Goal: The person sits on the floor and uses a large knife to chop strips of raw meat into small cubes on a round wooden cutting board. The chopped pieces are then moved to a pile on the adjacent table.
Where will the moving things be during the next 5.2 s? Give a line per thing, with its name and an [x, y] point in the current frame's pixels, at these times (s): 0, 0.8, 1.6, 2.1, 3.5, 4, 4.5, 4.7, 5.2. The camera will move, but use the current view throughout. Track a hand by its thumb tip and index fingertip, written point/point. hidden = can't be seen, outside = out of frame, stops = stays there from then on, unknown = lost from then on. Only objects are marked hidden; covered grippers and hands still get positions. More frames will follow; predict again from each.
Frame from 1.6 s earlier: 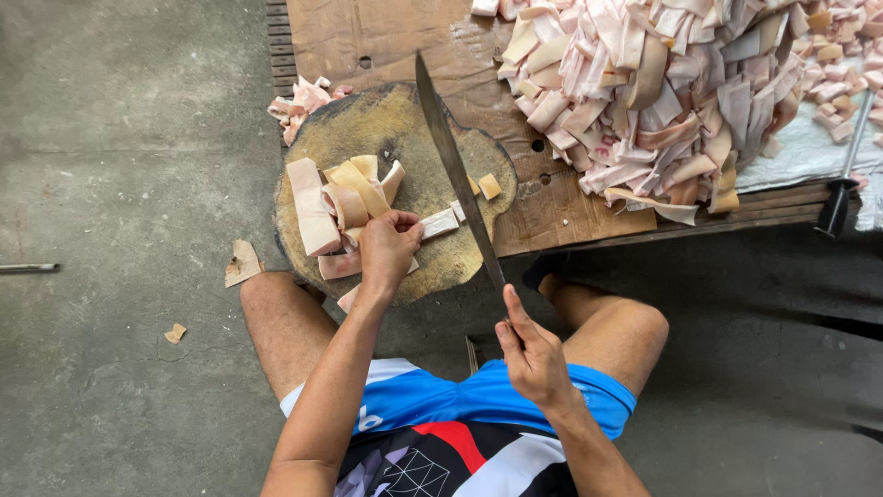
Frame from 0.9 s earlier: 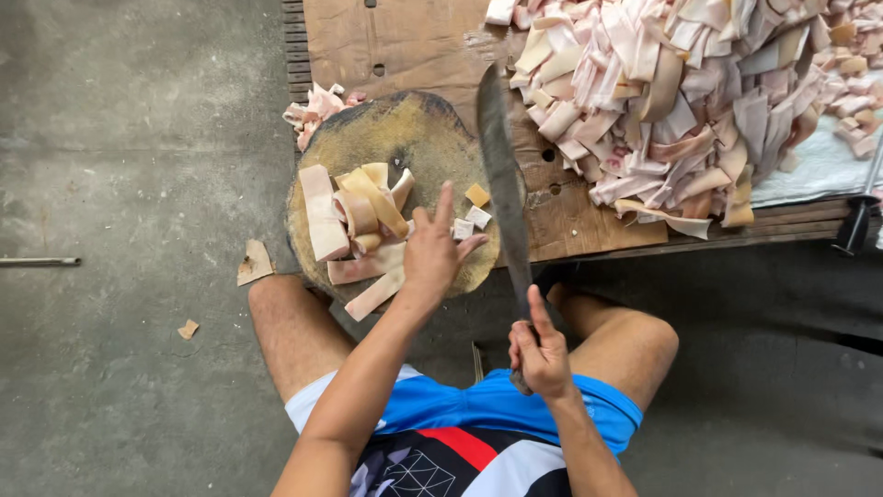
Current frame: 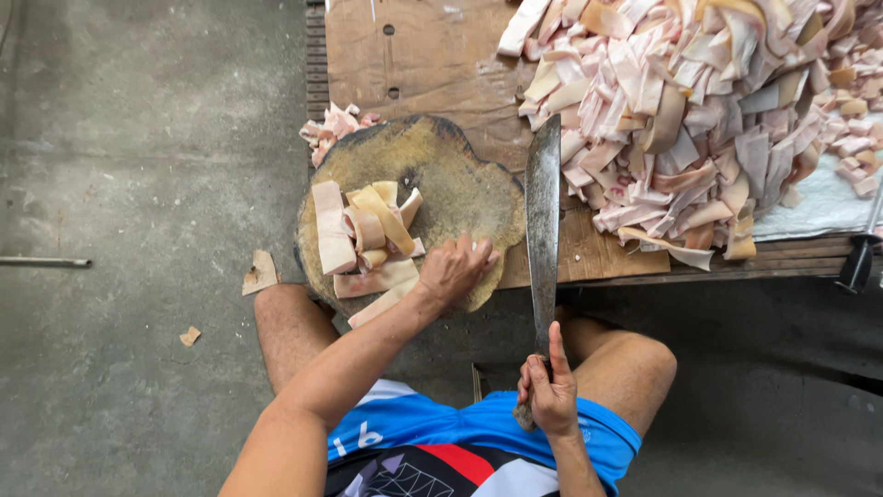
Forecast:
large machete knife: [542, 262] [516, 241] [491, 256] [509, 266] [466, 220] [500, 163] [491, 225] [495, 161] [478, 242]
wide pale pink meat strip: [333, 228] [333, 228] [325, 206] [347, 220] [433, 227] [434, 236] stops
left hand: [497, 256]/[476, 251] [606, 155]/[611, 148] [347, 224]/[306, 203] [334, 245]/[354, 234] [409, 227]/[398, 219] [418, 242]/[408, 236] [418, 238]/[410, 229] [419, 242]/[413, 236] [420, 241]/[415, 233]
right hand: [532, 364]/[555, 324] [524, 350]/[537, 315] [508, 341]/[518, 300] [522, 340]/[533, 300] [491, 319]/[491, 285] [521, 332]/[542, 293] [502, 312]/[513, 269] [515, 335]/[542, 293] [494, 309]/[499, 270]

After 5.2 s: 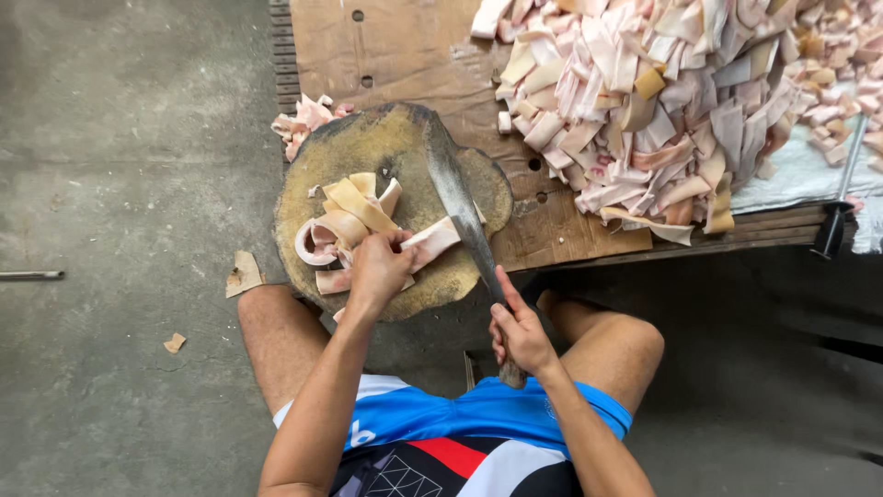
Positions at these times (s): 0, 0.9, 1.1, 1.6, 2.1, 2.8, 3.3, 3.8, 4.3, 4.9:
large machete knife: [473, 237] [468, 213] [469, 176] [474, 223] [445, 233] [434, 204] [460, 212] [439, 223] [437, 244] [414, 246]
left hand: [414, 242]/[409, 234] [419, 242]/[413, 230] [424, 244]/[416, 234] [423, 239]/[414, 228] [424, 240]/[415, 233] [423, 237]/[418, 232] [411, 237]/[414, 233] [394, 249]/[391, 239] [406, 233]/[424, 217] [419, 270]/[427, 235]
right hand: [494, 305]/[496, 264] [493, 312]/[497, 269] [503, 340]/[521, 300] [497, 302]/[500, 260] [475, 324]/[474, 290] [468, 321]/[467, 288] [488, 323]/[497, 275] [465, 318]/[472, 274] [470, 337]/[473, 291] [463, 336]/[458, 302]

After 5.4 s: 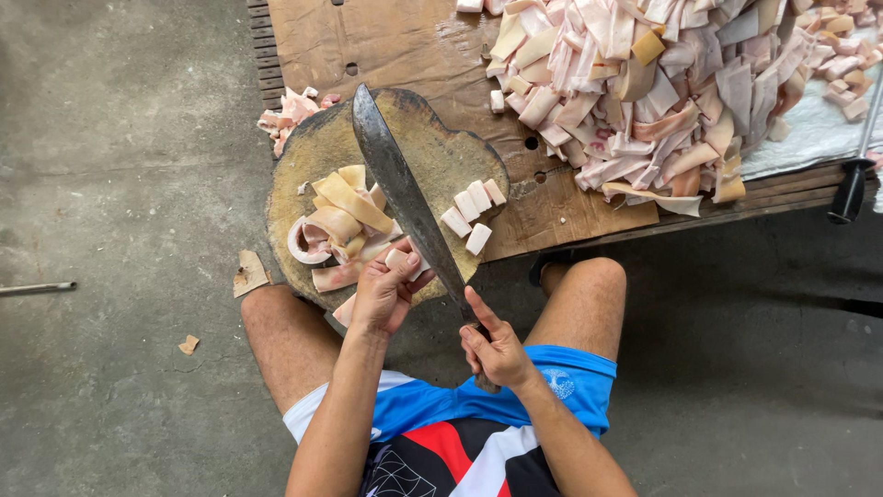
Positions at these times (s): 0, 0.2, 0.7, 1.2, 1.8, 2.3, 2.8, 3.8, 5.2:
large machete knife: [421, 228] [452, 210] [569, 196] [567, 197] [567, 216] [549, 221] [851, 210] [481, 238] [484, 204]
bunch of pale pink meat cubes: [473, 210] [473, 210] [470, 189] [453, 188] [420, 189] [444, 214] outside hidden hidden
long white meat strip: hidden hidden hidden hidden hidden hidden hidden [288, 200] [444, 225]
left hand: [411, 258]/[417, 241] [408, 250]/[408, 244] [505, 210]/[495, 183] [467, 217]/[476, 203] [433, 196]/[419, 200] [451, 234]/[441, 217] outside [307, 206]/[306, 182] [419, 236]/[410, 224]
right hand: [465, 336]/[468, 290] [483, 326]/[494, 279] [549, 291]/[578, 255] [547, 292]/[575, 254] [556, 300]/[581, 264] [542, 309]/[566, 271] [738, 338]/[805, 310] [502, 317]/[507, 272] [504, 317]/[514, 282]

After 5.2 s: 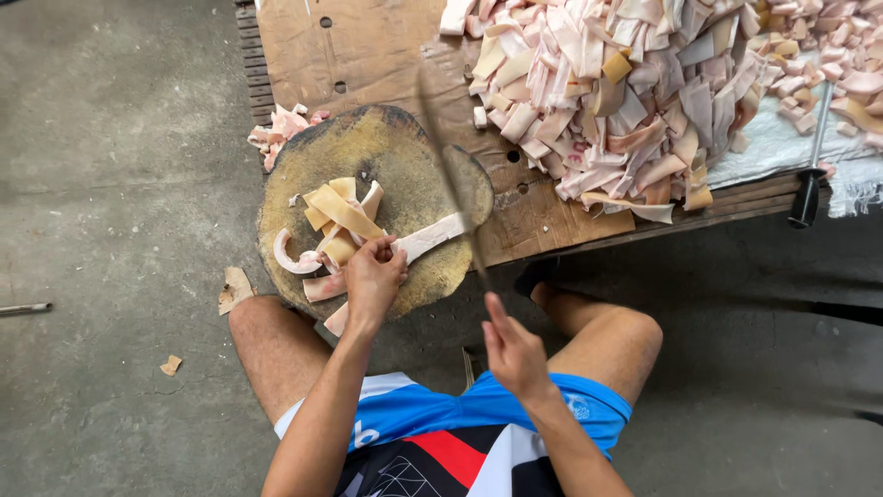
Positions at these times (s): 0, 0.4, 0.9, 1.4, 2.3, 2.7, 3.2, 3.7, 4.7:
large machete knife: [465, 218] [471, 195] [451, 230] [426, 222] [438, 228] [544, 205] [542, 250] [805, 203] [482, 242]
long white meat strip: [428, 239] [430, 234] [423, 232] [426, 229] [428, 216] hidden hidden hidden hidden
bunch of white meat cubes: hidden hidden hidden hidden hidden [462, 217] [436, 258] hidden hidden
left hand: [403, 250]/[395, 238] [403, 242]/[403, 239] [392, 237]/[391, 233] [396, 236]/[396, 230] [399, 227]/[398, 222] [481, 225]/[440, 190] [432, 237]/[434, 232] [646, 95]/[667, 90] [341, 213]/[343, 187]
right hand: [485, 326]/[494, 292] [502, 326]/[511, 282] [483, 320]/[484, 282] [459, 322]/[456, 288] [474, 321]/[474, 279] [531, 327]/[558, 287] [538, 355]/[558, 313] [697, 327]/[762, 302] [499, 319]/[511, 277]

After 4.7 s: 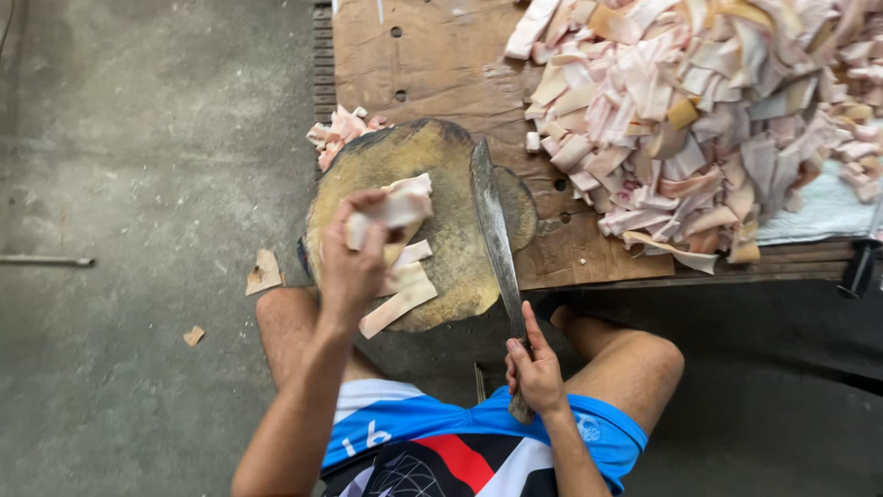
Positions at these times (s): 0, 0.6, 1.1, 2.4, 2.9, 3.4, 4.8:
large machete knife: [502, 269] [488, 277] [485, 239] [493, 215] [475, 232] [462, 263] [585, 272]
narrow white and tan meat strip: [389, 214] [455, 293] [456, 278] [456, 265] [448, 265] [449, 244] hidden
left hand: [378, 224]/[383, 201] [434, 294]/[426, 280] [428, 289]/[425, 282] [429, 264]/[428, 260] [428, 264]/[428, 261] [436, 266]/[420, 244] [441, 255]/[443, 250]
right hand: [512, 346]/[527, 306] [494, 364]/[505, 327] [501, 354]/[513, 316] [508, 348]/[522, 310] [493, 339]/[502, 299] [487, 365]/[493, 325] [563, 383]/[585, 346]

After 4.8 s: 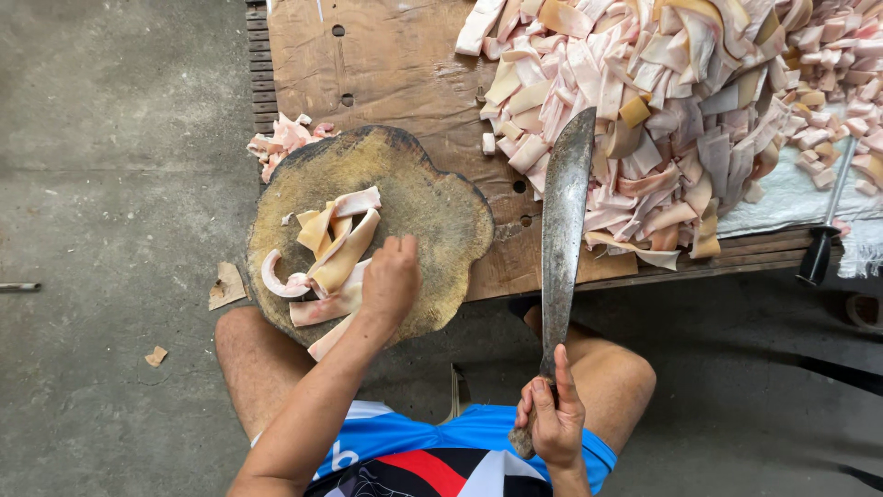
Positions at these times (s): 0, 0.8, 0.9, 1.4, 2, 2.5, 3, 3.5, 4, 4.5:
large machete knife: [559, 269] [643, 234] [559, 249] [489, 277] [514, 280] [522, 277] [517, 273] [472, 276] [474, 296] [494, 285]
long bent tan and white meat strip: [346, 251] [346, 251] [346, 251] [393, 251] [357, 205] [357, 256] [303, 216] [267, 240] stops
folded tan and white meat strip: hidden hidden hidden hidden [399, 255] [399, 255] [399, 255] [399, 255] [399, 255] [368, 239]
flat cream and pink meat strip: [330, 341] [330, 341] [330, 341] [330, 341] [330, 341] [330, 341] [330, 341] [380, 311] [353, 326] [295, 349]
flat pink meat strip: [322, 309] [322, 309] [322, 309] [322, 309] [322, 309] [322, 309] [322, 309] [347, 303] [335, 302] [303, 325]
left hand: [408, 257]/[408, 251] [507, 190]/[512, 175] [419, 220]/[408, 196] [402, 260]/[402, 243] [353, 212]/[332, 227] [324, 254]/[329, 236] [326, 228]/[323, 215] [378, 349]/[369, 316] [322, 328]/[334, 299] [390, 267]/[411, 237]
right hand: [538, 386]/[559, 347] [601, 370]/[634, 328] [554, 360]/[572, 315] [504, 354]/[516, 311] [515, 354]/[531, 310] [522, 348]/[540, 306] [519, 352]/[539, 310] [486, 350]/[500, 305] [513, 391]/[514, 345] [502, 358]/[516, 315]

